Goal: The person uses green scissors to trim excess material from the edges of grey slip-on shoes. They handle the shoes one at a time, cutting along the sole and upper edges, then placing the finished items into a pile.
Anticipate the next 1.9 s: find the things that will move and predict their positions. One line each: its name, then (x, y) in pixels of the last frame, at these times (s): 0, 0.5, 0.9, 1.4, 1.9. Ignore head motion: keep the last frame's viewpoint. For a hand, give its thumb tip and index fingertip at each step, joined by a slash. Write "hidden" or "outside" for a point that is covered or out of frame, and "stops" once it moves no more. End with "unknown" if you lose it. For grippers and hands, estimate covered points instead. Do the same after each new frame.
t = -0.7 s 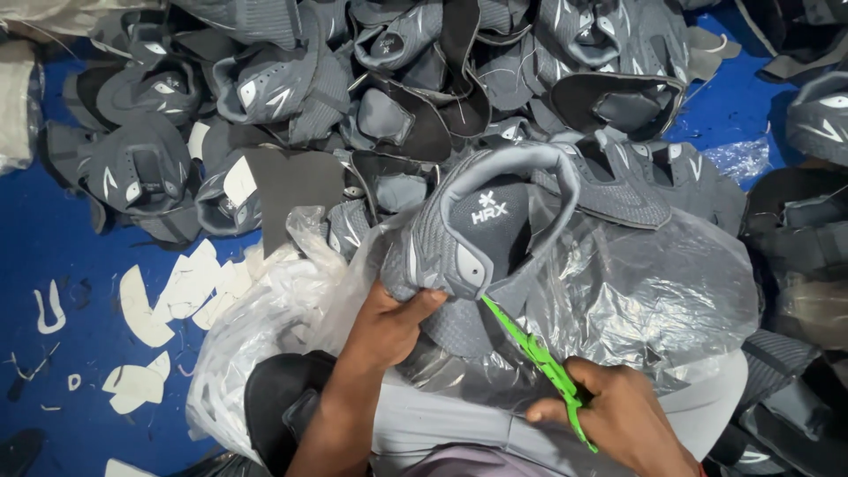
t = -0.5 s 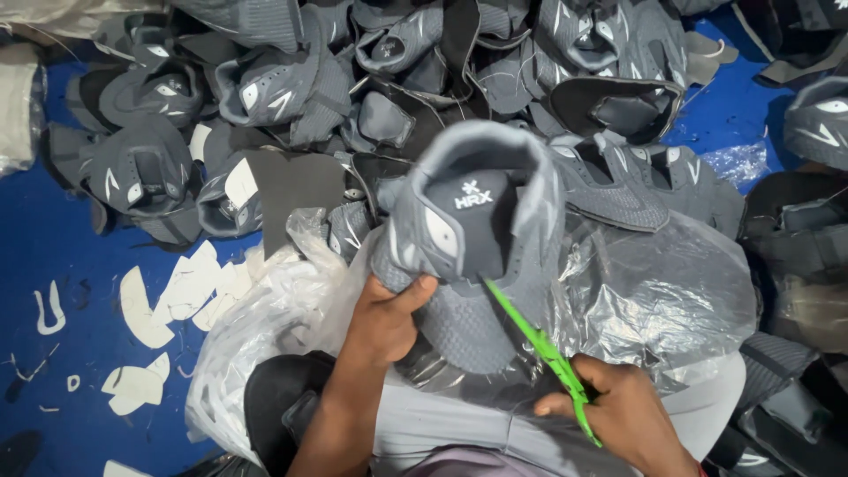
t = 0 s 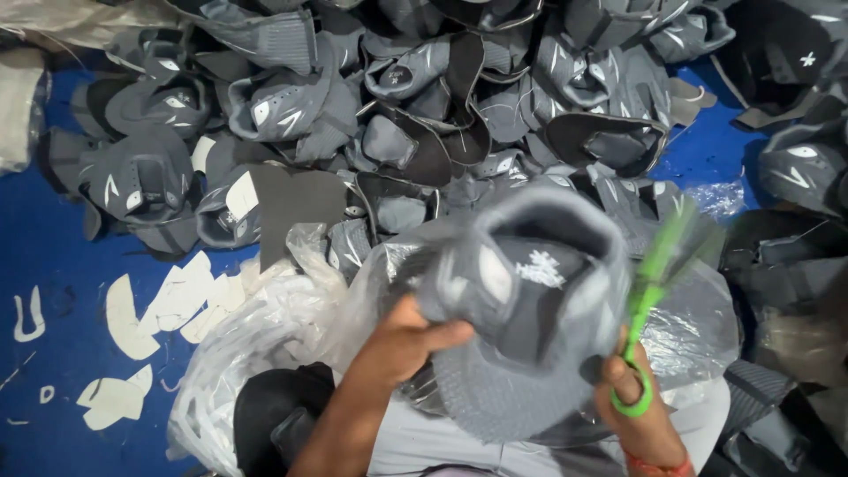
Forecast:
grey slip-on shoe upper: (523, 315) (562, 234) (481, 249) (526, 248) (515, 262)
green scissors: (649, 289) (708, 265) (675, 279) (690, 255) (645, 270)
left hand: (466, 331)/(471, 279) (536, 316)/(502, 217) (406, 190)/(474, 195) (414, 234)/(478, 230) (474, 276)/(478, 263)
right hand: (613, 364)/(601, 310) (576, 294)/(589, 239) (573, 306)/(599, 298) (584, 265)/(612, 263) (580, 300)/(597, 291)

